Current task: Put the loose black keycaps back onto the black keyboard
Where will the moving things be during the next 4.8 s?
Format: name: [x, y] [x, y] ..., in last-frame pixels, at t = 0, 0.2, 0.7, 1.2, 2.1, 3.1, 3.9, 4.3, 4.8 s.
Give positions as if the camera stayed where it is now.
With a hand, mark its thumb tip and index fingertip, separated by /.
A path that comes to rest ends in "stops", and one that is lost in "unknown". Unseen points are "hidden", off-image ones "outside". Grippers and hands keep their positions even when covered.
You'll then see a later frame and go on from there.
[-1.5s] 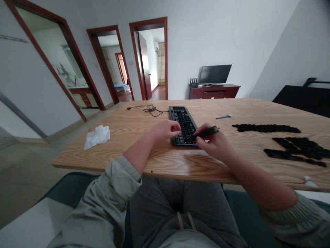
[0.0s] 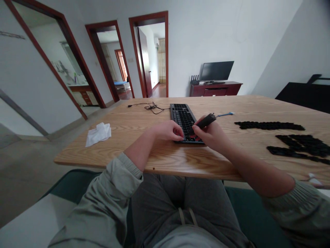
black keycap puller tool: [205, 122] [208, 126] [208, 130] [210, 129] [205, 121] [207, 130] [207, 123] [191, 114] [194, 115]
right hand: [191, 128]/[194, 127] [193, 130]/[195, 129] [195, 134]/[195, 132] [195, 133]/[197, 131] [190, 126]/[193, 126] [193, 135]/[193, 134] [191, 127]/[193, 134] [183, 120]/[187, 127] [185, 120]/[190, 129]

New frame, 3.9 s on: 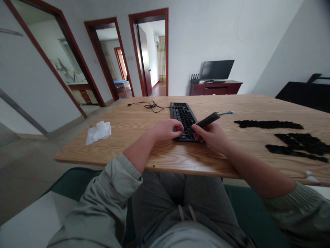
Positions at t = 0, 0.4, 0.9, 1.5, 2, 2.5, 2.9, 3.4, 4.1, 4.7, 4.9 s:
black keyboard: [185, 118] [184, 119] [184, 119] [185, 119] [185, 119] [185, 119] [186, 118] [185, 120] [174, 118] [190, 119] [191, 119]
black keycap puller tool: [207, 121] [191, 113] [194, 113] [205, 124] [202, 123] [196, 118] [200, 118] [216, 111] [187, 119] [221, 112] [224, 111]
left hand: [181, 133]/[183, 133] [180, 134]/[180, 135] [181, 134]/[181, 135] [179, 130]/[180, 130] [179, 130]/[179, 131] [182, 137]/[180, 135] [182, 137]/[181, 135] [176, 125]/[172, 122] [169, 116]/[164, 113] [183, 122]/[182, 119] [178, 129]/[178, 127]
right hand: [191, 126]/[194, 132] [183, 118]/[187, 125] [185, 118]/[190, 127] [186, 129]/[185, 131] [183, 133]/[184, 133] [182, 131]/[184, 132] [183, 129]/[185, 132] [204, 108]/[202, 115] [178, 122]/[175, 125] [210, 108]/[205, 116] [211, 105]/[205, 116]

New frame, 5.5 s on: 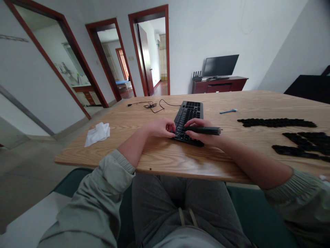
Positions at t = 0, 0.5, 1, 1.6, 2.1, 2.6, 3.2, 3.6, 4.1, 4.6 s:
black keycap puller tool: [204, 130] [201, 131] [201, 132] [200, 135] [199, 135] [196, 131] [186, 120] [185, 124] [187, 126] [187, 132]
left hand: [174, 137]/[174, 134] [177, 136]/[180, 130] [176, 133]/[179, 130] [175, 133]/[177, 129] [175, 133]/[177, 128] [195, 137]/[196, 130] [187, 127]/[185, 123] [185, 131]/[184, 128] [185, 132]/[185, 130] [185, 138]/[186, 134]
right hand: [186, 133]/[185, 128] [187, 136]/[183, 131] [184, 136]/[183, 133] [181, 138]/[182, 137] [181, 138]/[181, 137] [182, 136]/[179, 131] [181, 133]/[176, 131] [182, 134]/[178, 135] [180, 135]/[177, 137] [183, 133]/[184, 135]

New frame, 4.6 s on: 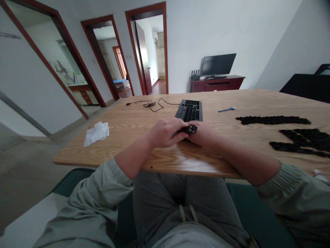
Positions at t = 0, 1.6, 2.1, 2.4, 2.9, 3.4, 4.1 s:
black keyboard: [188, 117] [188, 118] [183, 127] [175, 126] [169, 126] [172, 127] [175, 128]
black keycap puller tool: [188, 130] [215, 109] [213, 115] [193, 127] [199, 121] [233, 104] [229, 108]
left hand: [186, 135]/[187, 131] [176, 124]/[173, 118] [176, 136]/[172, 136] [165, 126]/[161, 121] [180, 121]/[172, 114] [180, 125]/[174, 114] [173, 129]/[173, 119]
right hand: [183, 132]/[184, 133] [205, 109]/[203, 112] [201, 121]/[202, 121] [179, 134]/[180, 131] [183, 125]/[178, 123] [212, 104]/[213, 109] [206, 110]/[206, 110]

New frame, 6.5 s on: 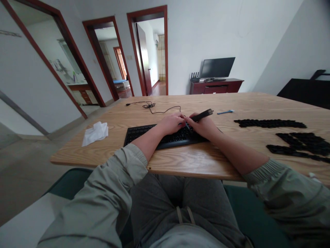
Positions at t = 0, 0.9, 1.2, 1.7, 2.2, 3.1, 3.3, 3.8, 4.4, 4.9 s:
black keycap puller tool: [200, 116] [202, 122] [203, 120] [195, 110] [187, 112] [180, 109] [179, 109] [179, 109] [174, 105] [159, 109]
left hand: [183, 126]/[184, 127] [184, 126]/[185, 128] [186, 127]/[189, 121] [184, 123]/[186, 119] [188, 121]/[189, 116] [187, 113]/[184, 118] [187, 112]/[183, 119] [184, 108]/[180, 117] [183, 108]/[180, 118] unknown
right hand: [185, 118]/[187, 123] [188, 124]/[185, 124] [190, 125]/[186, 125] [193, 106]/[193, 110] [183, 112]/[182, 112] [186, 126]/[180, 126] [185, 126]/[180, 125] [185, 126]/[180, 124] [186, 126]/[182, 128] [187, 126]/[184, 126]

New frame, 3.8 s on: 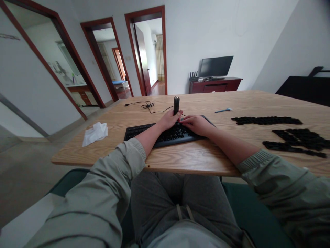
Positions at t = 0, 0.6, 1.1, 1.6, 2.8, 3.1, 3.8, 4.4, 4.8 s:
black keycap puller tool: [176, 108] [172, 104] [157, 109] [145, 113] [185, 108] [186, 109] [185, 112] [187, 113] [188, 113]
small black keycap: hidden [140, 123] [140, 123] [142, 119] hidden hidden [304, 122] hidden hidden

